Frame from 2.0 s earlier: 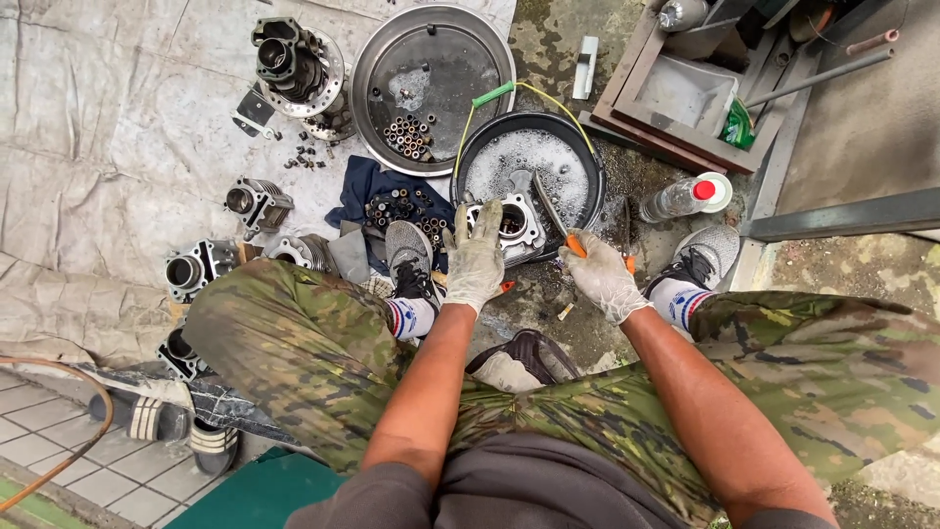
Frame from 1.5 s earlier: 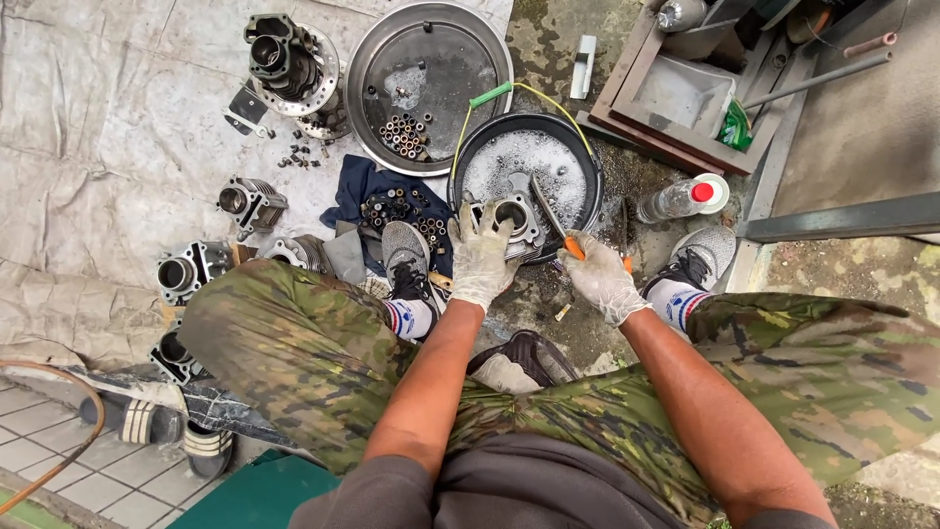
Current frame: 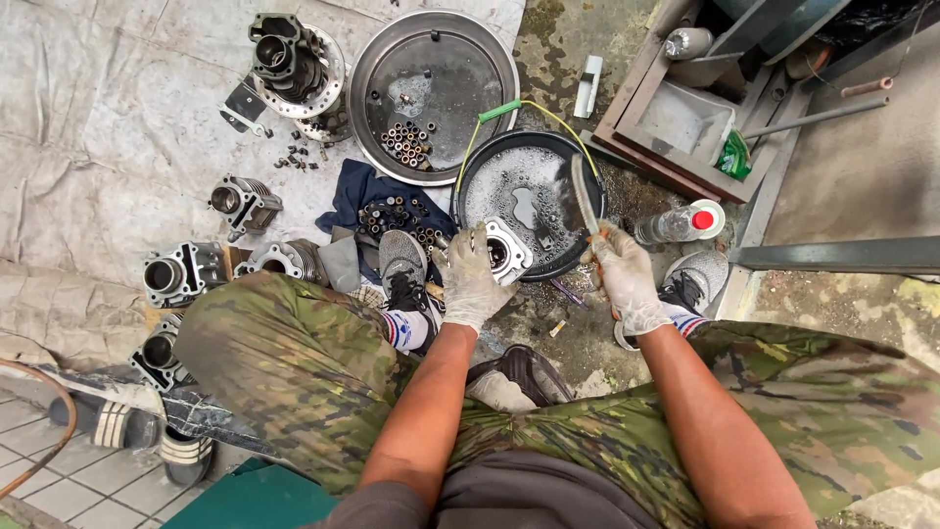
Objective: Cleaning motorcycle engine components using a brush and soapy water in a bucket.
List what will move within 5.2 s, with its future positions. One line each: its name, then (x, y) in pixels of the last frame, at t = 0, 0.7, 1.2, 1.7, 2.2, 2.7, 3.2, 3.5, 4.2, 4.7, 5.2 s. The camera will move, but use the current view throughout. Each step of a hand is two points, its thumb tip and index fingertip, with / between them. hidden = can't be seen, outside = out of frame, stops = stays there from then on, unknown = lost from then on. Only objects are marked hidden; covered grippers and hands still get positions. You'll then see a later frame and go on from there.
orange-handled wire brush: (590, 220) (542, 252) (539, 239) (558, 241) (558, 243) (567, 239) (562, 237) (560, 235) (522, 237) (549, 260) (566, 250)
right hand: (596, 234)/(596, 226) (550, 282)/(540, 254) (540, 271)/(533, 237) (571, 247)/(564, 236) (576, 243)/(566, 260) (568, 261)/(577, 240) (564, 266)/(572, 243) (569, 264)/(571, 239) (526, 262)/(519, 240) (556, 289)/(556, 268) (569, 285)/(570, 263)

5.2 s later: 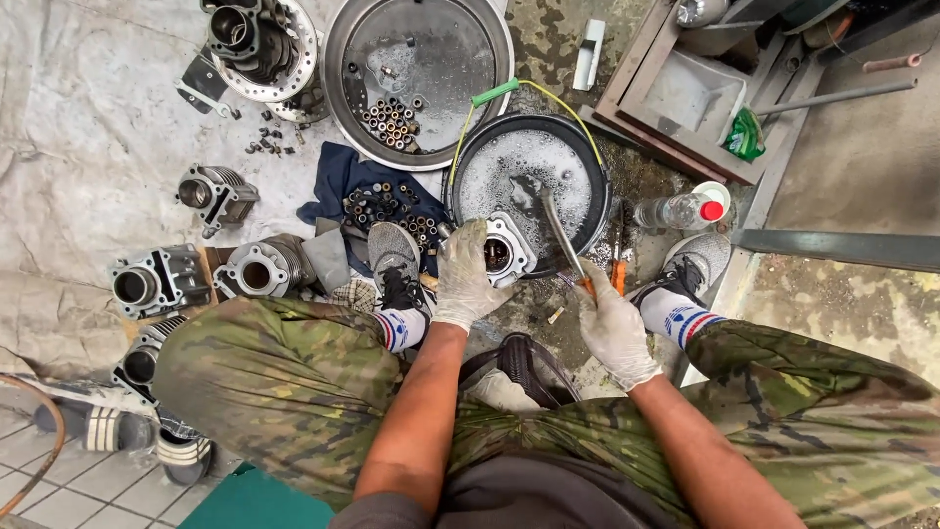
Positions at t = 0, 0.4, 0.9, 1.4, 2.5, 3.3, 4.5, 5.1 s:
orange-handled wire brush: (571, 256) (531, 238) (548, 263) (552, 270) (542, 261) (564, 285) (528, 230) (533, 257)
left hand: (507, 287)/(483, 224) (506, 286)/(483, 224) (508, 287)/(483, 225) (508, 284)/(482, 223) (505, 283)/(477, 222) (504, 283)/(475, 223) (505, 281)/(475, 219) (511, 270)/(467, 213)
right hand: (575, 295)/(575, 268) (540, 271)/(537, 242) (559, 298)/(551, 274) (559, 308)/(553, 277) (551, 296)/(544, 270) (573, 326)/(574, 307) (530, 264)/(528, 237) (527, 291)/(530, 268)

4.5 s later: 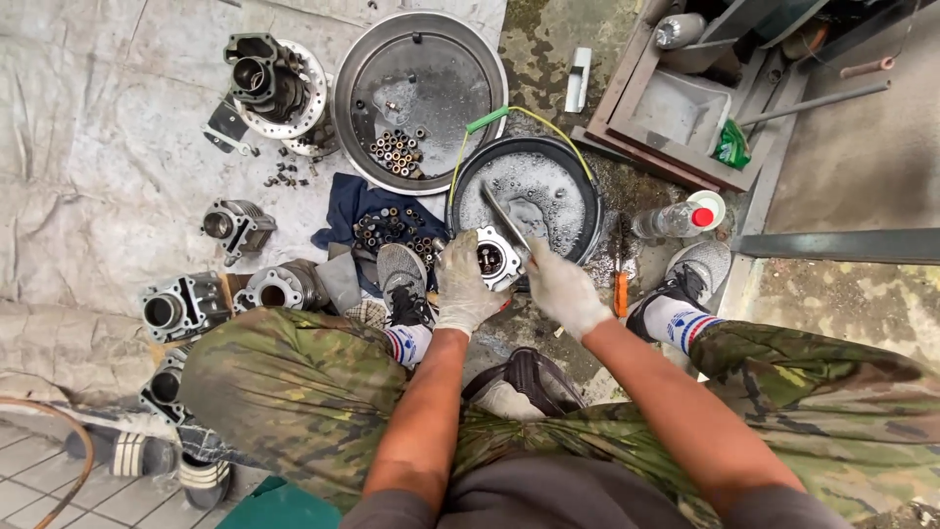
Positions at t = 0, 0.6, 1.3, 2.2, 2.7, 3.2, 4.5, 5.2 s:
orange-handled wire brush: (520, 240) (527, 266) (553, 263) (511, 232) (505, 234) (513, 250) (526, 271) (527, 231)
right hand: (523, 271)/(521, 247) (523, 298)/(526, 277) (548, 287)/(549, 262) (504, 261)/(503, 231) (507, 267)/(502, 240) (517, 284)/(511, 253) (527, 302)/(521, 274) (527, 260)/(530, 242)

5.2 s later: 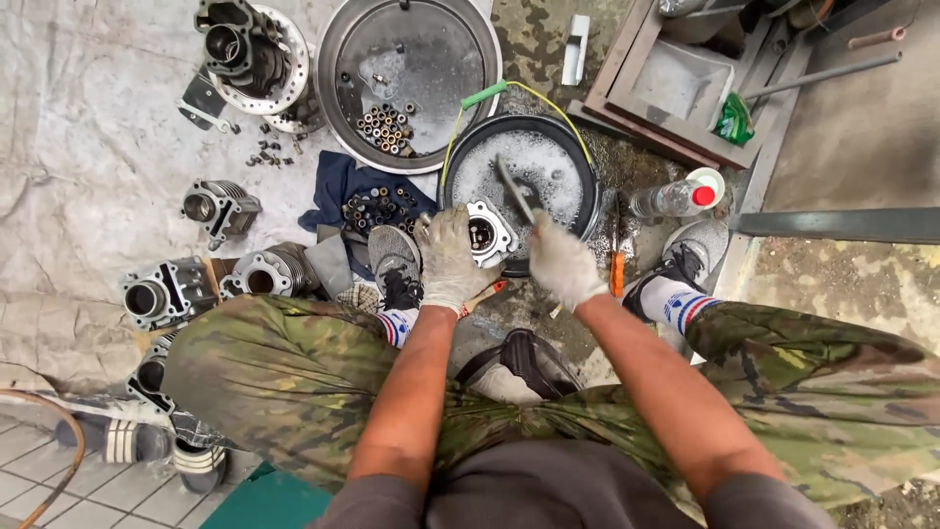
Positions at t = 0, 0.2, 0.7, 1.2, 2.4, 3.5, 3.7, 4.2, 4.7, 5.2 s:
silver engine cylinder block: (483, 235) (487, 232) (512, 203) (534, 207) (504, 241) (501, 237) (500, 240) (498, 239) (510, 243) (506, 242)
orange-handled wire brush: (527, 215) (561, 215) (702, 193) (717, 198) (565, 251) (560, 227) (563, 259) (549, 229) (589, 209) (564, 263)
left hand: (495, 265)/(466, 208) (500, 267)/(468, 206) (532, 235)/(500, 195) (554, 237)/(509, 192) (511, 285)/(484, 216) (520, 279)/(480, 218) (516, 281)/(479, 224) (511, 281)/(476, 221) (521, 287)/(488, 221) (522, 284)/(482, 225)
right hand: (527, 245)/(530, 225) (553, 240)/(559, 216) (707, 241)/(704, 206) (728, 248)/(733, 223) (562, 279)/(561, 253) (551, 253)/(556, 226) (557, 290)/(558, 261) (541, 256)/(546, 238) (582, 237)/(588, 214) (558, 304)/(560, 270)

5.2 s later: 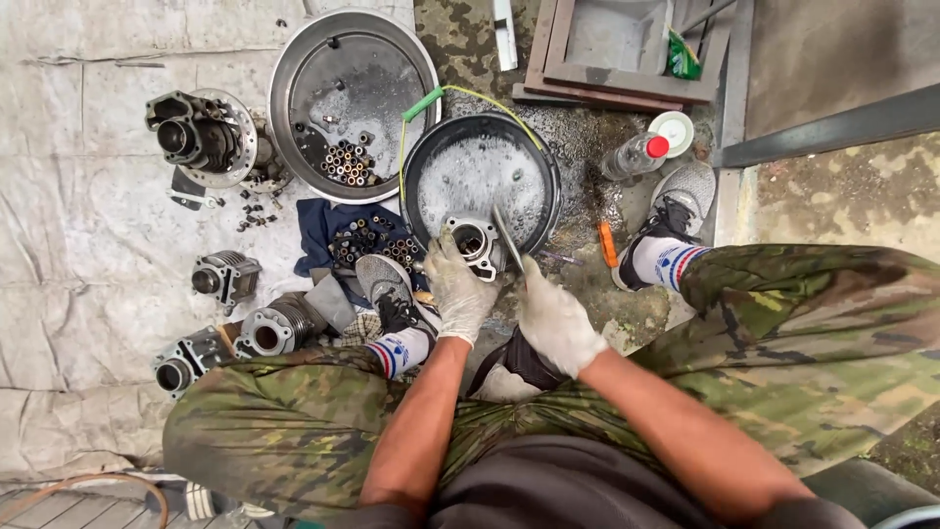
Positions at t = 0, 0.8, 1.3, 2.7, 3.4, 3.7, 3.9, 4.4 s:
silver engine cylinder block: (473, 245) (471, 243) (470, 247) (483, 208) (477, 244) (475, 246) (474, 244) (471, 252)
orange-handled wire brush: (515, 257) (513, 249) (516, 246) (613, 169) (539, 213) (531, 224) (527, 234) (527, 219)
left hand: (501, 282)/(444, 236) (499, 277)/(445, 238) (497, 283)/(445, 239) (519, 225)/(472, 204) (489, 284)/(446, 230) (483, 286)/(447, 229) (499, 283)/(447, 230) (479, 293)/(452, 232)
right hand: (517, 299)/(516, 264) (508, 280)/(511, 249) (512, 280)/(515, 253) (650, 219)/(640, 168) (560, 238)/(553, 223) (551, 245)/(540, 227) (545, 252)/(537, 232) (551, 238)/(539, 217)

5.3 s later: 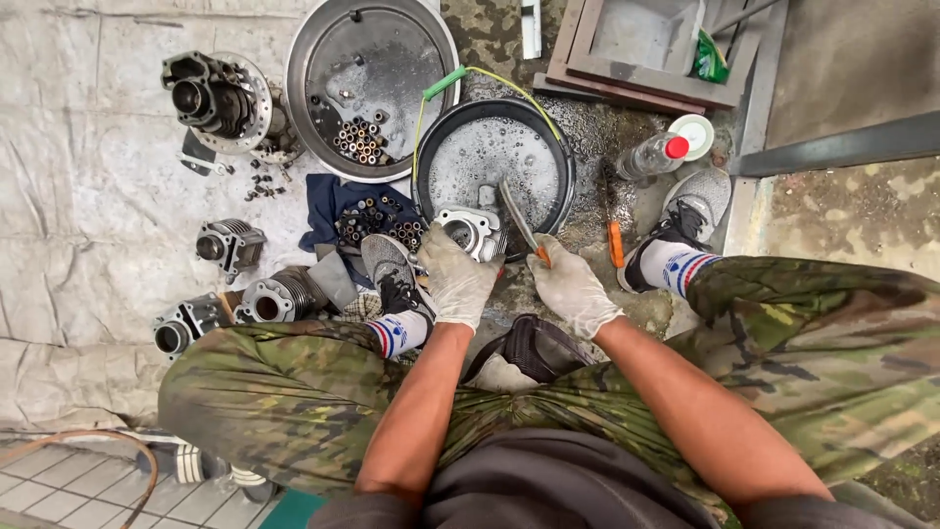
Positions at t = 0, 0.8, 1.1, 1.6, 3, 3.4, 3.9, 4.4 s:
silver engine cylinder block: (467, 237) (474, 245) (478, 241) (477, 240) (474, 235) (477, 232) (488, 231) (478, 252)
orange-handled wire brush: (529, 237) (529, 277) (529, 271) (521, 257) (531, 258) (525, 263) (522, 237) (519, 249)
left hand: (503, 262)/(435, 226) (486, 282)/(455, 216) (489, 277)/(459, 210) (484, 276)/(463, 210) (486, 274)/(462, 208) (485, 272)/(459, 207) (494, 264)/(461, 201) (490, 289)/(450, 224)
right hand: (525, 263)/(527, 245) (537, 312)/(531, 276) (537, 288)/(529, 251) (536, 288)/(523, 255) (539, 279)/(533, 256) (543, 300)/(529, 270) (526, 265)/(523, 238) (529, 277)/(523, 251)

